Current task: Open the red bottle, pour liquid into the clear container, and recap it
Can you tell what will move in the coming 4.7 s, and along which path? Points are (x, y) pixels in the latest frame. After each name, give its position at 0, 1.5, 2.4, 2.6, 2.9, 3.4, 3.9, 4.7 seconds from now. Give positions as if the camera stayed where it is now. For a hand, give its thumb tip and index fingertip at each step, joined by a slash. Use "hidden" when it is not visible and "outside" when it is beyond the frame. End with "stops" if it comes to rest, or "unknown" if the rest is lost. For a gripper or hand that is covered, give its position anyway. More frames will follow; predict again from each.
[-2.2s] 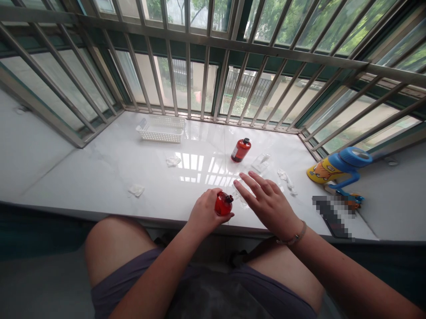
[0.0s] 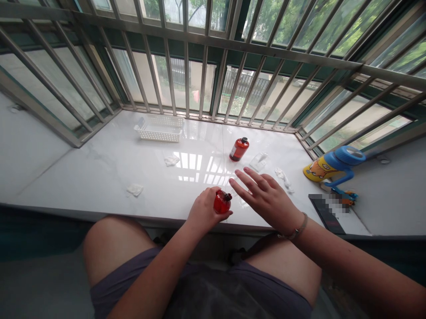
red bottle: (222, 202) (222, 202) (221, 201) (221, 201) (222, 202) (221, 202) (217, 201) (212, 200)
clear container: (240, 196) hidden hidden hidden hidden hidden (240, 197) (257, 177)
left hand: (230, 214)/(221, 191) (229, 213)/(221, 192) (229, 213)/(221, 192) (229, 213)/(221, 192) (229, 213)/(221, 192) (228, 213)/(220, 191) (226, 211)/(216, 190) (222, 208)/(210, 189)
right hand: (247, 191)/(231, 183) (244, 192)/(228, 183) (243, 193)/(226, 185) (243, 193)/(226, 186) (242, 192)/(225, 185) (243, 193)/(225, 184) (244, 202)/(241, 182) (250, 183)/(262, 167)

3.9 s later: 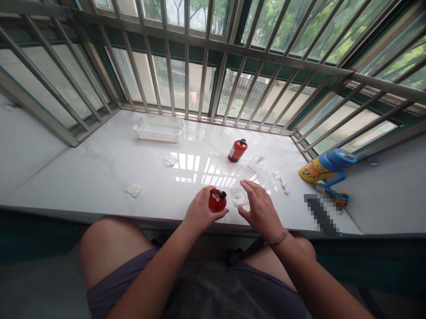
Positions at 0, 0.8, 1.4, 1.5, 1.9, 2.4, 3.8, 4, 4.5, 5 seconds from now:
red bottle: (217, 201) (211, 201) (208, 204) (200, 196) (187, 180) stops
clear container: (239, 198) (255, 178) (247, 174) stops
white tissue: (170, 161) (170, 161) (170, 161) (170, 161) (170, 161) (170, 161) (200, 177) (224, 201) (233, 226) (231, 229)
left hand: (226, 211)/(216, 190) (221, 209)/(210, 189) (218, 210)/(205, 191) (211, 201)/(196, 186) (199, 182)/(182, 170) (190, 186)/(177, 171) (200, 167)/(187, 168) (221, 184)/(212, 190) (231, 217)/(224, 221) (234, 227)/(233, 229)
right hand: (244, 203)/(241, 183) (248, 184)/(260, 168) (244, 178)/(255, 164) (251, 178)/(260, 167) (278, 215)/(278, 212) (290, 227)/(293, 223) (264, 230)/(260, 223) (263, 230)/(251, 220) (254, 230)/(249, 225) (240, 243)/(233, 236)

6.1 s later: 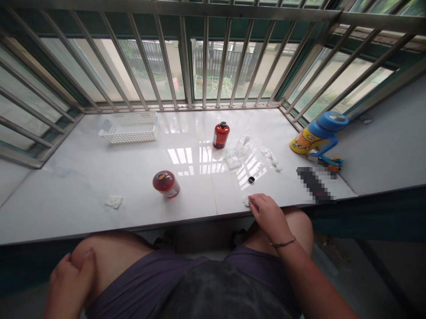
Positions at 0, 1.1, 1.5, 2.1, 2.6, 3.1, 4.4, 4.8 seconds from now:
white tissue: (247, 202) (210, 202) (184, 204) (245, 202) (233, 184) (212, 168) (117, 170) (117, 170)
left hand: (95, 246)/(67, 256) (98, 241)/(69, 253) (97, 241)/(70, 253) (98, 239)/(71, 253) (97, 240)/(70, 253) (99, 242)/(74, 249) (94, 241)/(71, 251) (94, 240)/(76, 235)
right hand: (251, 202)/(248, 200) (212, 201)/(209, 201) (188, 206)/(185, 205) (248, 204)/(244, 198) (237, 184)/(235, 184) (218, 168)/(215, 170) (236, 179)/(236, 175) (249, 182)/(250, 175)

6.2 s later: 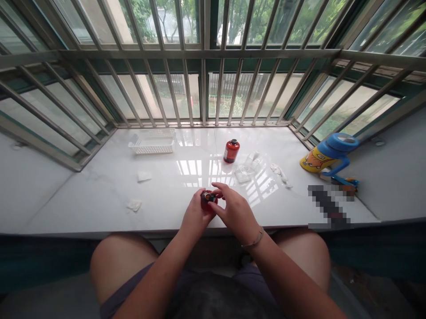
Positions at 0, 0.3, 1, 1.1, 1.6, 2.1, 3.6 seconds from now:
red bottle: (207, 200) (208, 202) (208, 202) (209, 202) (209, 202) (206, 200) (227, 170)
clear container: (243, 175) (243, 175) (243, 175) (243, 175) (243, 175) (243, 175) (248, 196)
black bottle cap: (211, 198) (209, 196) (206, 197) (207, 197) (207, 197) (205, 196) (228, 163)
left hand: (214, 207)/(205, 190) (213, 208)/(205, 190) (214, 210)/(204, 190) (214, 210)/(204, 190) (215, 208)/(205, 190) (212, 205)/(204, 190) (235, 177)/(226, 161)
right hand: (214, 203)/(212, 185) (210, 202)/(206, 186) (209, 206)/(212, 187) (210, 206)/(214, 186) (211, 208)/(217, 190) (211, 201)/(207, 190) (244, 202)/(255, 189)

